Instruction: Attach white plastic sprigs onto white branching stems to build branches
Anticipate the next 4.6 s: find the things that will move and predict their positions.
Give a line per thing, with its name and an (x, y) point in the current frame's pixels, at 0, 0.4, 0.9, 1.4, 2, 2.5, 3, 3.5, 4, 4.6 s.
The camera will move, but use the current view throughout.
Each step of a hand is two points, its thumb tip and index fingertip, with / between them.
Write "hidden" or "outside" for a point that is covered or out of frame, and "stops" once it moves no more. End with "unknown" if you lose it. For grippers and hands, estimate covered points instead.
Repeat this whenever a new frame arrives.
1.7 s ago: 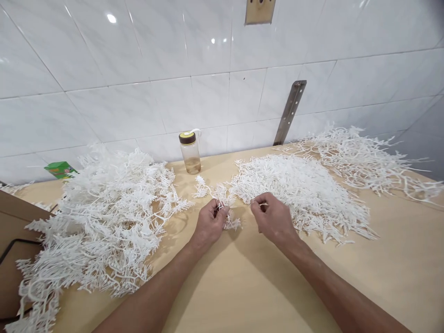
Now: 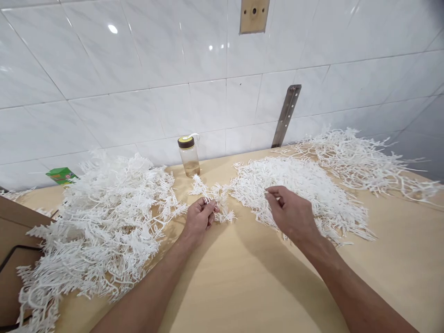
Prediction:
left hand: (219, 200)/(214, 208) (214, 199)/(212, 207) (198, 189)/(211, 195) (205, 193)/(211, 205) (227, 205)/(229, 212) (224, 203)/(226, 212) (223, 204)/(214, 199) (227, 207)/(219, 206) (225, 205)/(217, 200) (223, 204)/(218, 203)
right hand: (268, 196)/(266, 193) (236, 222)/(227, 210) (232, 212)/(233, 216) (238, 202)/(239, 211) (236, 207)/(233, 212) (232, 215)/(231, 220) (229, 220)/(229, 220) (229, 215)/(231, 220) stops

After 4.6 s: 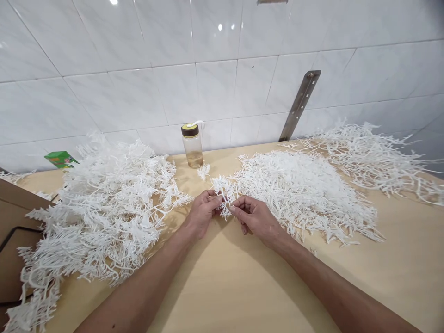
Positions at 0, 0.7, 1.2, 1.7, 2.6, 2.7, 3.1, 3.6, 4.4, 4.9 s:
white plastic branching stem with sprigs: (223, 194) (226, 194) (224, 193) (222, 193) (222, 190) (218, 188) (216, 187) (223, 186) stops
left hand: (226, 196)/(220, 195) (225, 198)/(223, 199) (229, 198)/(227, 206) (225, 196)/(221, 206) (225, 196)/(219, 202) (221, 193)/(217, 200) (218, 193)/(213, 201) (225, 194)/(219, 202) (229, 200)/(223, 205) (230, 204)/(227, 208)
right hand: (230, 207)/(234, 211) (231, 207)/(235, 210) (231, 207)/(234, 210) (229, 208)/(231, 215) (238, 204)/(238, 208) (238, 204)/(238, 209) (238, 206)/(238, 210) (240, 208)/(238, 212) (237, 211)/(233, 214) (237, 195)/(232, 195)

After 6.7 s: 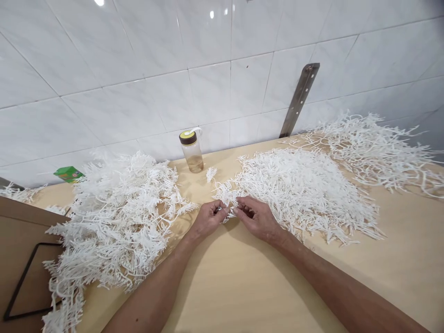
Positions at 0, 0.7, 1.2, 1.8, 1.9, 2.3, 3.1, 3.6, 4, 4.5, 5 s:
left hand: (231, 208)/(226, 215) (232, 208)/(226, 217) (232, 209)/(226, 218) (225, 202)/(219, 212) (225, 201)/(218, 212) (228, 203)/(222, 213) (228, 206)/(223, 214) (226, 204)/(222, 214) (227, 202)/(223, 212) (227, 203)/(223, 212) (222, 200)/(219, 209)
right hand: (237, 210)/(232, 206) (237, 210)/(233, 212) (236, 211)/(232, 211) (251, 196)/(252, 199) (259, 190)/(260, 193) (233, 205)/(228, 206) (233, 208)/(233, 212) (266, 185)/(269, 187) (238, 202)/(235, 203) (232, 210)/(229, 211) (230, 217)/(227, 223)

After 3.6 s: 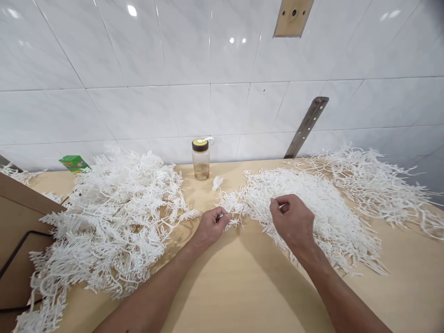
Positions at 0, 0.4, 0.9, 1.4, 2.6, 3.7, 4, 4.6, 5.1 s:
left hand: (231, 215)/(226, 225) (233, 213)/(227, 223) (232, 214)/(227, 223) (227, 211)/(222, 219) (232, 214)/(226, 222) (231, 211)/(226, 219) (231, 211)/(226, 219) (229, 210)/(225, 219) (226, 208)/(222, 216)
right hand: (272, 201)/(276, 204) (245, 214)/(240, 215) (236, 222)/(233, 223) (235, 229)/(231, 235) (235, 222)/(233, 228) (235, 223)/(231, 218) (230, 223)/(228, 220) (233, 225)/(231, 230) (242, 223)/(242, 228)

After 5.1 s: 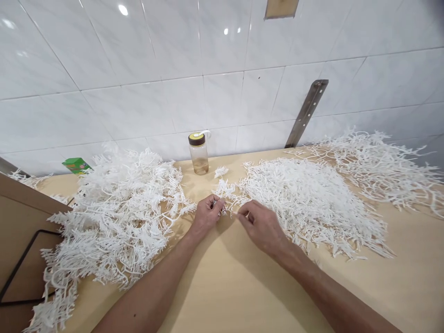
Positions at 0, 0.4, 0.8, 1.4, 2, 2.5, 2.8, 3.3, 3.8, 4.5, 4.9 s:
left hand: (226, 199)/(222, 208) (229, 200)/(225, 210) (230, 201)/(226, 210) (225, 199)/(222, 208) (222, 196)/(221, 205) (228, 198)/(226, 205) (228, 198)/(228, 205) (219, 192)/(217, 199) (215, 192)/(214, 198) (229, 203)/(226, 212) (235, 209)/(233, 211)
right hand: (242, 213)/(242, 218) (234, 212)/(233, 211) (230, 217)/(232, 223) (230, 216)/(231, 222) (231, 214)/(231, 220) (227, 214)/(227, 218) (228, 212)/(228, 219) (232, 218)/(234, 223) (213, 226)/(210, 228) (281, 193)/(285, 187) (239, 201)/(243, 208)

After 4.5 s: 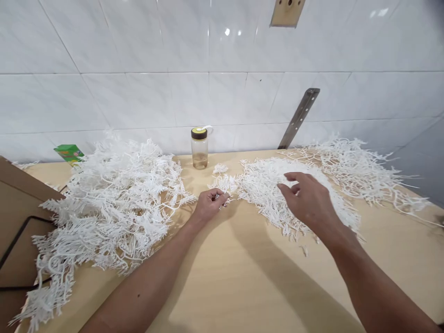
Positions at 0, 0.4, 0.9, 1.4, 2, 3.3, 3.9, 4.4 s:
white plastic branching stem with sprigs: (225, 187) (230, 190) (234, 194) (236, 194) (233, 189) (230, 191) stops
left hand: (230, 194)/(226, 203) (236, 199)/(232, 202) (240, 205)/(236, 210) (240, 209)/(237, 211) (238, 199)/(232, 201) (237, 195)/(229, 203) (238, 196)/(228, 202) (241, 200)/(233, 208)
right hand: (277, 186)/(280, 180) (239, 192)/(242, 199) (240, 193)/(244, 201) (239, 192)/(238, 187) (248, 187)/(244, 193) (238, 210)/(241, 211) (238, 202)/(241, 208) (240, 203)/(242, 207)

